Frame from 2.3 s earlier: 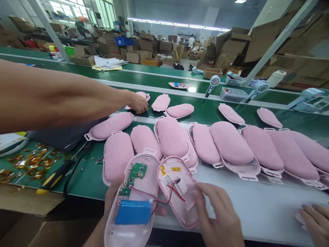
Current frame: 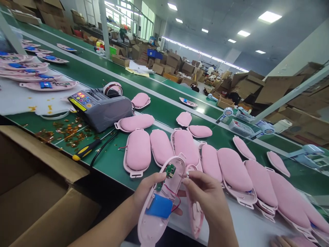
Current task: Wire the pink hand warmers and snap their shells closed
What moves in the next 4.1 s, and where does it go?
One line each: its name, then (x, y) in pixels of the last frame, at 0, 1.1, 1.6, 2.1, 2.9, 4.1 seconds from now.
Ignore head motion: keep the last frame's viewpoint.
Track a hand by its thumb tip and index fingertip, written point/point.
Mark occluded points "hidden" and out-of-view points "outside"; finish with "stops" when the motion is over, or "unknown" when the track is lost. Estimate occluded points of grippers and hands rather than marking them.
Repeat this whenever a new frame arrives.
pink hand warmer: (172, 198) (162, 195) (164, 194) (165, 186) (163, 192) (168, 189)
left hand: (166, 174)/(187, 179) (164, 178)/(176, 174) (169, 182)/(174, 162) (155, 164)/(166, 170) (165, 180)/(172, 159) (170, 173)/(174, 156)
right hand: (183, 180)/(184, 180) (170, 173)/(165, 179) (169, 176)/(171, 182) (194, 159)/(192, 160) (172, 179)/(176, 187) (179, 180)/(181, 174)

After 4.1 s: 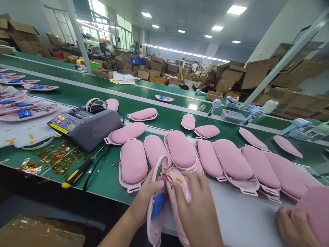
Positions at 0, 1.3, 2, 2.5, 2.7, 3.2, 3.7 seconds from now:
pink hand warmer: (167, 198) (160, 199) (162, 198) (161, 198) (161, 197) (158, 197) (157, 194)
left hand: (165, 181)/(168, 161) (148, 181)/(151, 163) (150, 189)/(164, 172) (154, 182)/(163, 173) (154, 183)/(153, 156) (157, 176)/(159, 161) (158, 193)/(163, 173)
right hand: (177, 185)/(179, 178) (178, 218)/(175, 187) (164, 206)/(171, 176) (166, 192)/(169, 172) (166, 189)/(167, 171) (167, 189)/(165, 171) (167, 192)/(170, 170)

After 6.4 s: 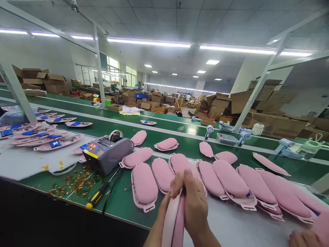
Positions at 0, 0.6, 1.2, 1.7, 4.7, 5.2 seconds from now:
pink hand warmer: (175, 218) (178, 217) (191, 205) (188, 202) hidden hidden
pink hand warmer: hidden hidden hidden hidden (182, 220) (185, 205)
left hand: (181, 220)/(177, 187) (191, 207)/(188, 195) (181, 202)/(184, 198) (184, 202)/(185, 196) (156, 185)/(180, 188) (160, 182)/(178, 177)
right hand: (185, 168)/(171, 199) (202, 176)/(192, 194) (212, 190)/(206, 204) (198, 208)/(196, 200) (200, 224)/(198, 209) unknown

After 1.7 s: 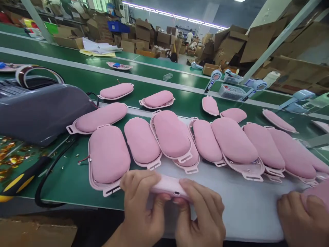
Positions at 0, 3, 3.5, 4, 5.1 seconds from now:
pink hand warmer: hidden (149, 238) (157, 214) (162, 201) (162, 207)
left hand: (162, 187)/(165, 180) (99, 177)/(156, 169) (101, 177)/(153, 153) (142, 182)/(160, 151) (150, 169)/(161, 149)
right hand: (184, 193)/(184, 182) outside/(184, 213) unknown

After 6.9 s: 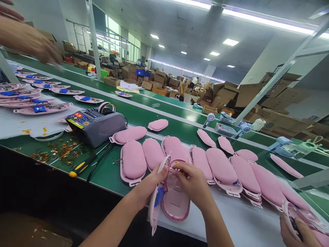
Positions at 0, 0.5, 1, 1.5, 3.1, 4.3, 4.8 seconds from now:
pink hand warmer: (166, 193) (166, 192) (168, 193) (171, 192) (175, 187) (169, 191) (171, 191)
left hand: (168, 166)/(171, 160) (162, 164)/(174, 166) (165, 166)/(172, 162) (164, 163)/(175, 164) (173, 161)/(184, 166) (166, 161)/(176, 162) (169, 164)/(172, 157)
right hand: (175, 171)/(170, 169) (169, 170)/(169, 177) (171, 174)/(171, 180) (174, 174)/(177, 179) (192, 165)/(188, 165) (170, 173)/(170, 181) (176, 174)/(175, 179)

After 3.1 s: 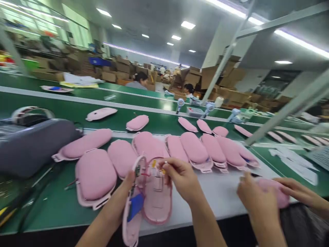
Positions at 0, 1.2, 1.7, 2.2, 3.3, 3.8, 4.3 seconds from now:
pink hand warmer: (145, 196) (140, 203) (141, 203) (144, 195) (141, 198) (143, 200) (137, 210)
left hand: (140, 166)/(157, 164) (129, 170)/(147, 163) (132, 173)/(141, 158) (133, 171)/(139, 159) (131, 184)/(128, 161) (126, 191)/(141, 173) (132, 186)/(143, 181)
right hand: (161, 164)/(157, 165) (139, 180)/(140, 190) (146, 179)/(145, 186) (160, 193)/(162, 179) (157, 199)/(156, 194) (158, 207)/(155, 201) (148, 202)/(147, 187)

